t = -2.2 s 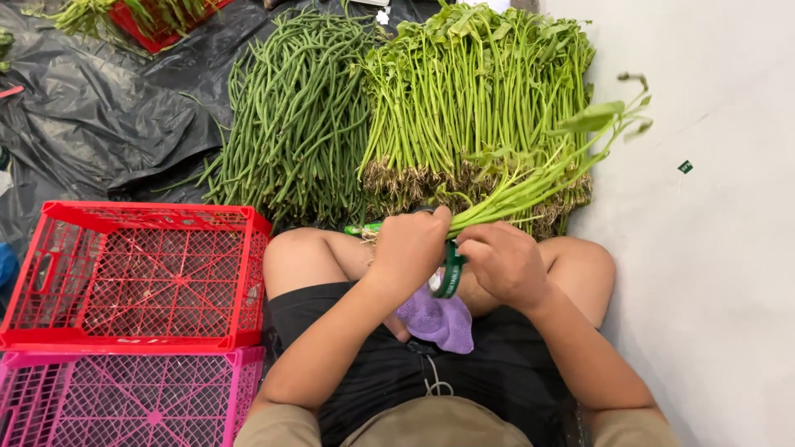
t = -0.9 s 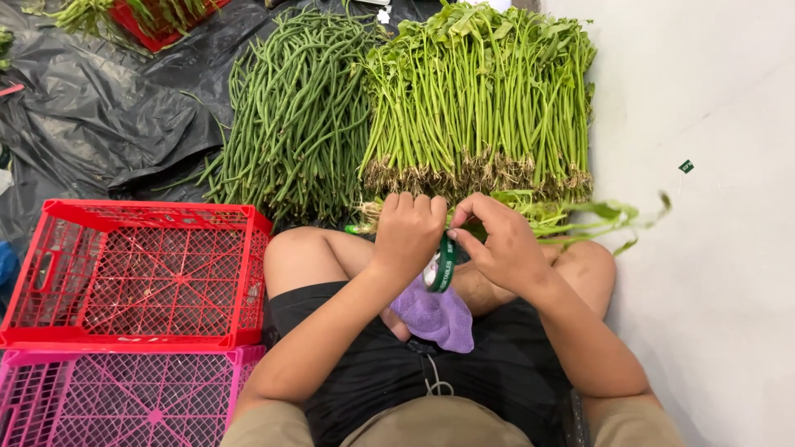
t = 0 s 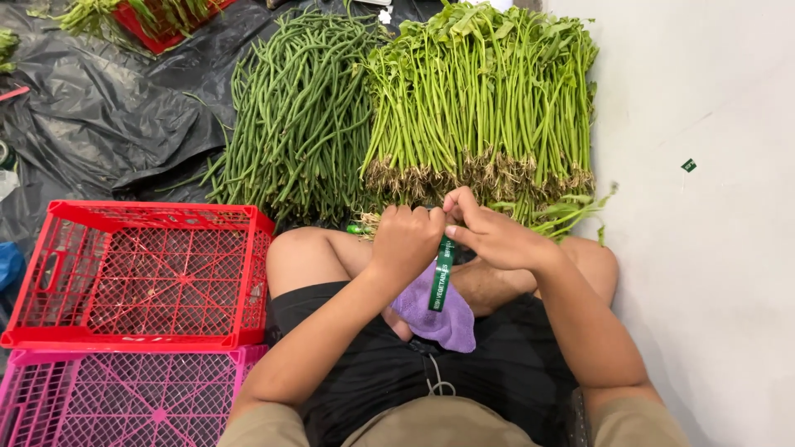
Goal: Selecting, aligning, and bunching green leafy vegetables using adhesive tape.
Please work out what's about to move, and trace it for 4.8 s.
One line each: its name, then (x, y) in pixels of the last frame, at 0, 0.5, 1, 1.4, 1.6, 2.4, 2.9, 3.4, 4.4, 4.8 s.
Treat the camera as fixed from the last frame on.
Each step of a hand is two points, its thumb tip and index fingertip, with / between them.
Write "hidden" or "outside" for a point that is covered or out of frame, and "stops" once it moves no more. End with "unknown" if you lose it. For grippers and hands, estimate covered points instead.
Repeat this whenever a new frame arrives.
bunch of water spinach: (528, 230) (508, 239) (485, 200) (494, 194) (491, 199) (490, 171) (495, 176) (492, 175) (470, 205) (481, 233)
green printed tape roll: (440, 281) (437, 277) (440, 262) (440, 261) (438, 264) (448, 257) (456, 259) (456, 254) (436, 257) (441, 262)
left hand: (426, 217)/(425, 226) (425, 218)/(425, 225) (417, 205)/(416, 212) (412, 205)/(412, 213) (414, 214)/(411, 220) (420, 219)/(414, 209) (426, 221)/(418, 216) (422, 215)/(420, 214) (420, 243)/(417, 219) (425, 249)/(418, 225)
right hand: (448, 231)/(450, 217) (450, 224)/(445, 213) (471, 195)/(464, 177) (450, 256)/(444, 215) (439, 252)/(433, 211) (462, 276)/(455, 217) (477, 257)/(460, 224) (482, 247)/(461, 229) (458, 208)/(457, 204) (427, 209)/(432, 219)

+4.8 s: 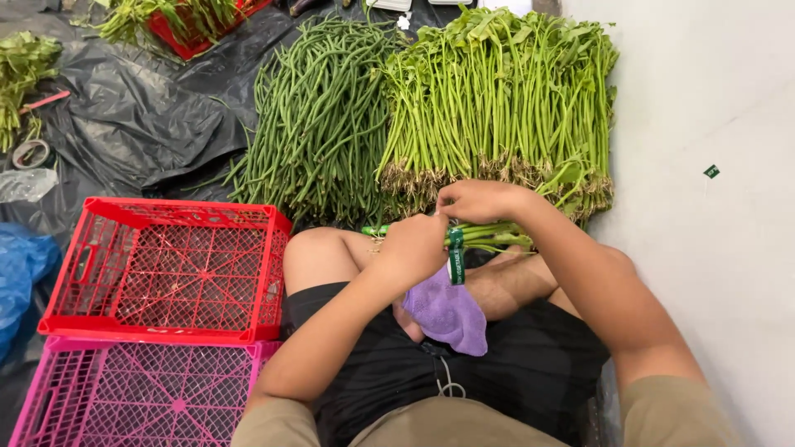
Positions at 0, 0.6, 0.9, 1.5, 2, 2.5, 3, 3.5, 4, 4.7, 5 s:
bunch of water spinach: (497, 235) (503, 229) (512, 215) (534, 200) (541, 192) (539, 189) (536, 185) (525, 187) (529, 185) (528, 191) (534, 193)
green printed tape roll: (456, 263) (463, 255) (457, 202) (458, 179) (455, 178) (453, 175) (451, 170) (447, 166) (447, 169) (451, 169) (455, 163)
left hand: (440, 250)/(434, 226) (441, 238)/(440, 229) (445, 222)/(444, 223) (447, 217)/(451, 225) (448, 219)/(451, 227) (445, 221)/(447, 226) (442, 216)/(444, 223) (438, 214)/(438, 224) (432, 218)/(433, 225) (438, 222)/(437, 228) (439, 223)/(439, 231)
right hand: (443, 210)/(448, 220) (439, 215)/(443, 215) (439, 193)/(445, 177) (452, 174)/(455, 151) (450, 173)/(454, 151) (446, 168)/(454, 144) (457, 171)/(460, 123) (455, 171)/(456, 127) (453, 175)/(455, 134) (453, 179)/(458, 137) (455, 168)/(461, 127)

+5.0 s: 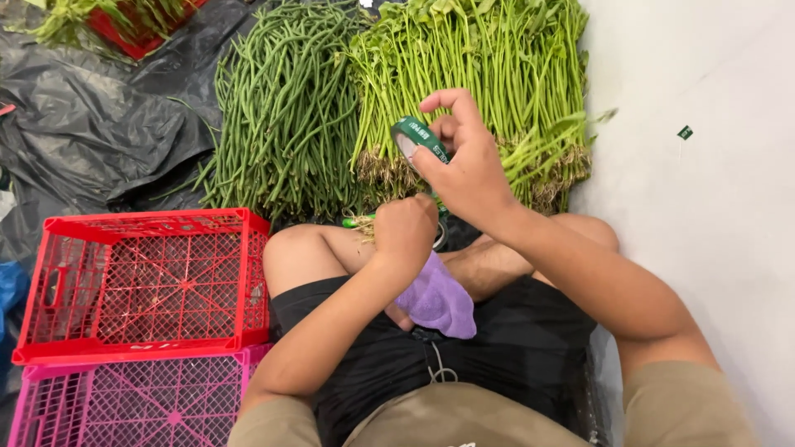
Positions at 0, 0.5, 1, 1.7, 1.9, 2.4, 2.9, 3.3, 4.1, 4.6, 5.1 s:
bunch of water spinach: (509, 169) (508, 142) (478, 158) (458, 137) (460, 128) (491, 157) (487, 155) (478, 146) (497, 154) (504, 157) (500, 164)
green printed tape roll: (420, 147) (436, 161) (459, 223) (442, 218) (437, 211) (443, 228) (436, 225) (434, 221) (445, 225) (449, 230) (448, 236)
bright green box cutter: (360, 221) (360, 221) hidden hidden hidden hidden hidden (447, 201) (495, 190) (493, 192) (482, 212)
left hand: (417, 208)/(418, 216) (415, 203)/(412, 206) (426, 216)/(411, 204) (417, 198)/(400, 186) (416, 189)/(396, 178) (421, 207)/(406, 198) (411, 202)/(402, 193) (402, 199)/(393, 188) (419, 201)/(411, 188) (421, 204)/(415, 190) (424, 214)/(412, 200)
right hand: (421, 152)/(422, 107) (434, 177)/(440, 140) (464, 257)/(492, 242) (465, 245)/(481, 244) (438, 208)/(443, 197) (431, 187)/(433, 178) (430, 187)/(430, 181) (449, 196)/(447, 193) (516, 195)/(518, 187) (514, 197)/(510, 187) (510, 246)/(481, 198)

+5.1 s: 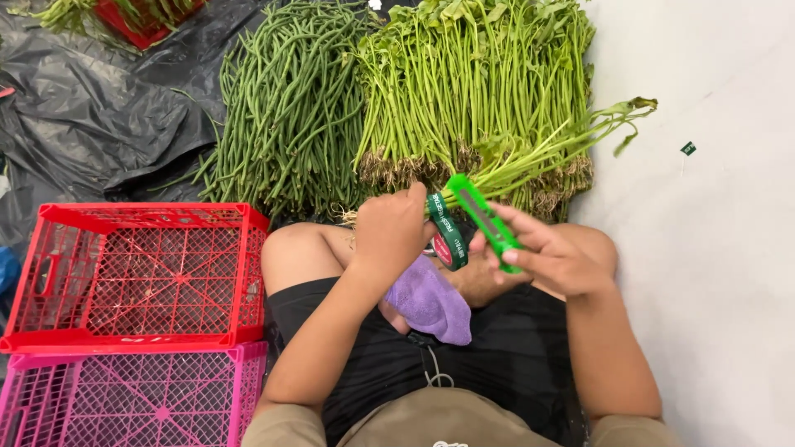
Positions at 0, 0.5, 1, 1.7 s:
bunch of water spinach: (503, 174) (503, 182) (513, 195) (511, 194)
green printed tape roll: (448, 243) (448, 252) (449, 260) (449, 260)
bright green box cutter: (484, 222) (497, 237) (497, 234) (495, 230)
right hand: (511, 257)/(483, 208) (512, 259)/(493, 224) (548, 252)/(506, 227) (546, 243)/(502, 220)

